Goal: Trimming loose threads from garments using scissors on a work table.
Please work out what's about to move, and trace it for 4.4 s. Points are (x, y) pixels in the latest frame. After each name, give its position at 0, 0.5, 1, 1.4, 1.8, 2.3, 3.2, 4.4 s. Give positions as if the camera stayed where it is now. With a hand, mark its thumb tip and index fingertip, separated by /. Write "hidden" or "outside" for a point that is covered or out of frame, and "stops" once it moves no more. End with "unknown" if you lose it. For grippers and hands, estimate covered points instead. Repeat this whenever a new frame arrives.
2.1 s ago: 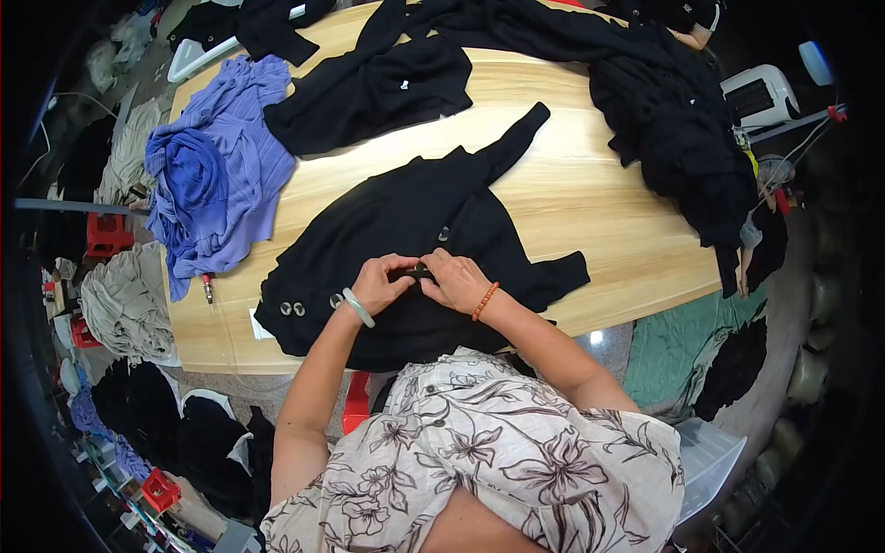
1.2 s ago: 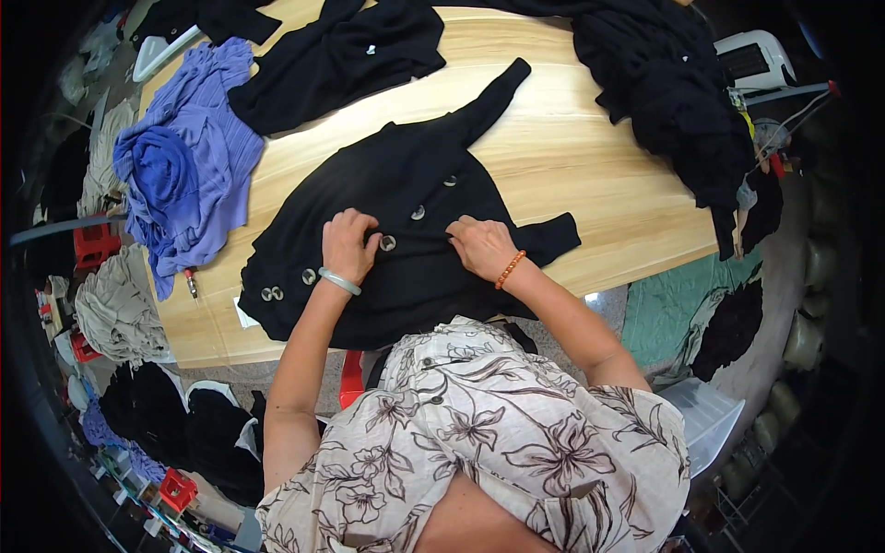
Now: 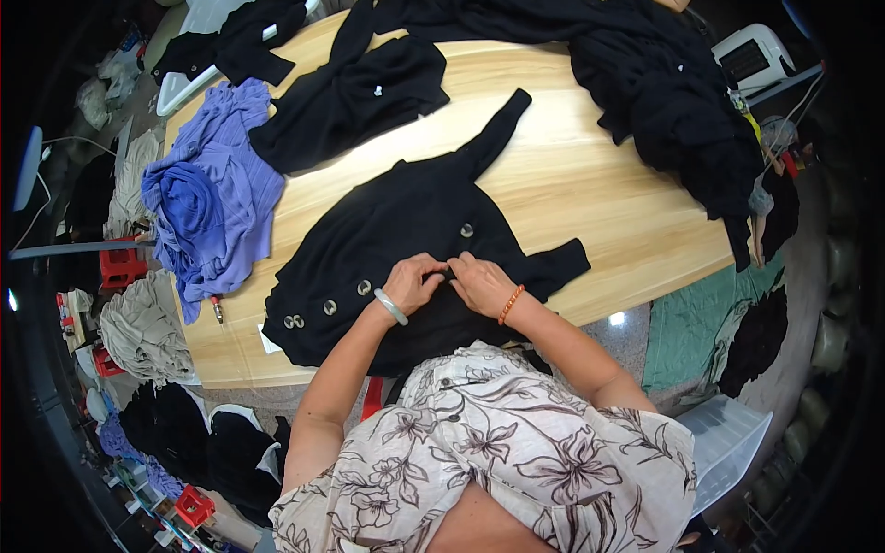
black buttoned cardigan: (404, 256) (411, 261) (415, 261) (411, 256) (406, 256) (391, 269) (400, 299) hidden
left hand: (439, 277)/(443, 267) (431, 278)/(426, 273) (475, 254)/(475, 248) (482, 268)/(479, 265) (483, 263)/(479, 261) (479, 280)/(483, 273) (505, 340)/(501, 313) (267, 84)/(259, 55)
right hand: (456, 281)/(455, 270) (451, 293)/(454, 282) (486, 289)/(493, 281) (490, 286)/(493, 271) (490, 285)/(491, 264) (507, 282)/(496, 274) (498, 302)/(481, 244) (478, 257)/(481, 229)

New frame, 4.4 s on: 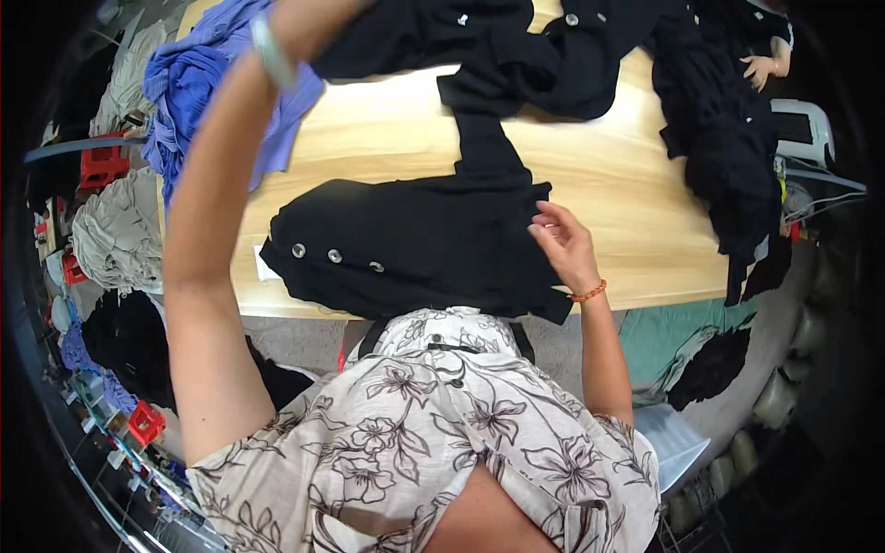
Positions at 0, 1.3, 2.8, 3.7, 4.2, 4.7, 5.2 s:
left hand: outside (277, 195)/(287, 180) (269, 251)/(280, 245) (290, 195)/(291, 197) (306, 230)/(306, 227) (326, 248)/(324, 239) (321, 264)/(321, 260)
right hand: (535, 230)/(542, 203) (549, 176)/(530, 163) (476, 307)/(480, 294) (516, 209)/(528, 226) (604, 216)/(591, 226) (602, 232)/(604, 220) (332, 273)/(339, 262)

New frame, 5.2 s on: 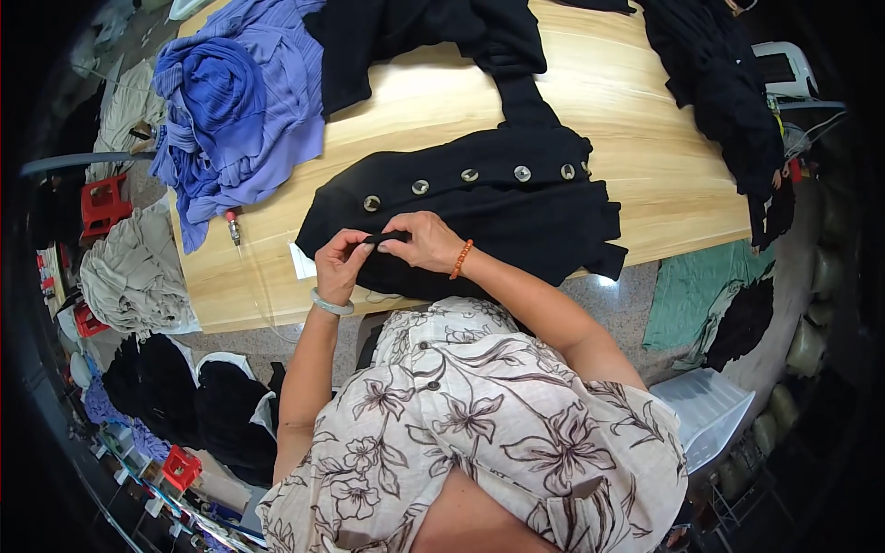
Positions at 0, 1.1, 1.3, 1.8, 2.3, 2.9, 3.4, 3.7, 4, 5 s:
black buttoned cardigan: (463, 214) (474, 201) (475, 201) (471, 207) (463, 207) (482, 206) (490, 209) (484, 214) (479, 211) (484, 207)
left hand: (370, 243)/(370, 239) (385, 213)/(384, 214) (385, 215)/(385, 215) (379, 228)/(385, 220) (364, 215)/(366, 205) (419, 208)/(417, 203) (428, 207)/(425, 206) (428, 220)/(431, 212) (416, 220)/(424, 211) (462, 194)/(469, 178)
right hand: (386, 249)/(389, 239) (393, 233)/(394, 214) (393, 235)/(395, 217) (402, 232)/(395, 219) (443, 232)/(443, 224) (430, 233)/(430, 221) (432, 234)/(438, 209) (435, 235)/(440, 209) (438, 231)/(437, 212) (471, 224)/(478, 218)

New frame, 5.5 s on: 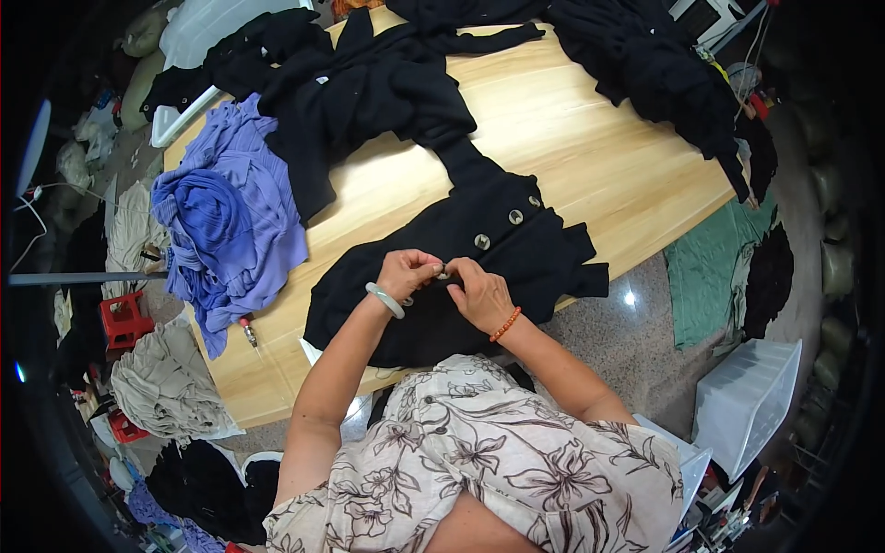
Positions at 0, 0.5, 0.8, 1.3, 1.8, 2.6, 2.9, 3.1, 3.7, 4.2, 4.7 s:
black buttoned cardigan: (449, 270) (447, 263) (440, 272) (433, 280) (440, 278) (428, 277) (430, 274) (424, 276) (449, 275) (466, 267) (467, 250)
left hand: (440, 267)/(439, 267) (447, 270)/(445, 270) (451, 271)/(449, 272) (447, 281)/(449, 274) (446, 286)/(444, 280) (499, 245)/(488, 234) (501, 239)/(492, 237) (497, 243)/(490, 241) (474, 277)/(477, 272) (477, 259)/(474, 254) (505, 246)/(501, 243)
right hand: (451, 288)/(451, 267) (454, 291)/(451, 263) (459, 289)/(454, 265) (464, 285)/(456, 270) (463, 290)/(466, 282) (507, 266)/(506, 259) (507, 252)/(503, 237) (503, 259)/(495, 241) (498, 273)/(487, 272) (531, 264)/(529, 257) (516, 264)/(517, 254)

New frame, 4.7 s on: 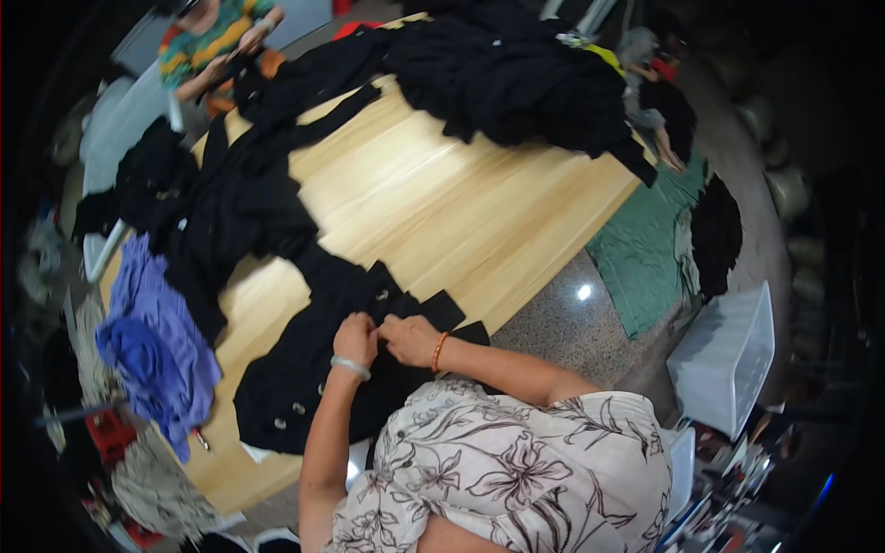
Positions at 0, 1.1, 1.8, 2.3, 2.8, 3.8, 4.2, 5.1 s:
black buttoned cardigan: (339, 346) (346, 354) (344, 351) (335, 359) (326, 377) (329, 381) (420, 315) hidden
left hand: (375, 330)/(371, 329) (366, 348)/(368, 343) (392, 315)/(393, 306) (409, 316)/(408, 315) (407, 328)/(409, 321) (441, 344)/(429, 319) (457, 350)/(423, 294) (167, 278)/(167, 268)
right hand: (388, 347)/(386, 337) (389, 353)/(382, 348) (415, 329)/(418, 322) (419, 333)/(413, 312) (435, 319)/(418, 315) (421, 336)/(393, 301) (474, 301)/(463, 258) (399, 311)/(397, 290)

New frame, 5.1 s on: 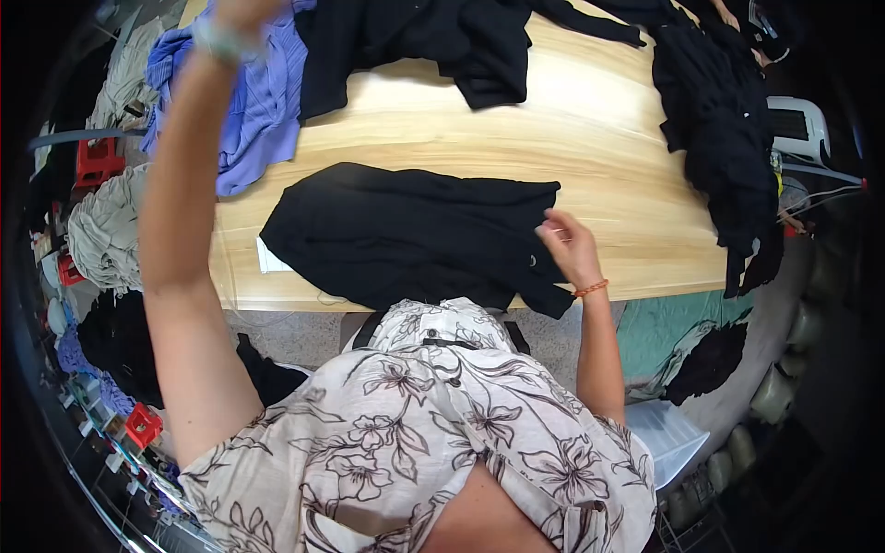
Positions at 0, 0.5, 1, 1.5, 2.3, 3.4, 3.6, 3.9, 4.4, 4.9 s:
black buttoned cardigan: (412, 235) (411, 239) (450, 182) (454, 203) (461, 193) (457, 203) (454, 203) (439, 209) (436, 206) (442, 195)
left hand: (343, 17)/(346, 7) (326, 218)/(328, 183) (345, 159)/(342, 144) (338, 279)/(336, 266) (354, 168)/(356, 180) (325, 199)/(318, 203) (331, 206)/(321, 201) (337, 223)/(331, 218) (347, 234)/(344, 229) (346, 201)/(347, 192)
right hand: (542, 233)/(549, 212) (515, 253)/(513, 221) (567, 163)/(559, 145) (576, 282)/(573, 273) (578, 161)/(587, 170) (563, 169)/(569, 165) (563, 181)/(571, 165) (534, 194)/(534, 181) (359, 239)/(362, 227) (359, 237)/(361, 226)

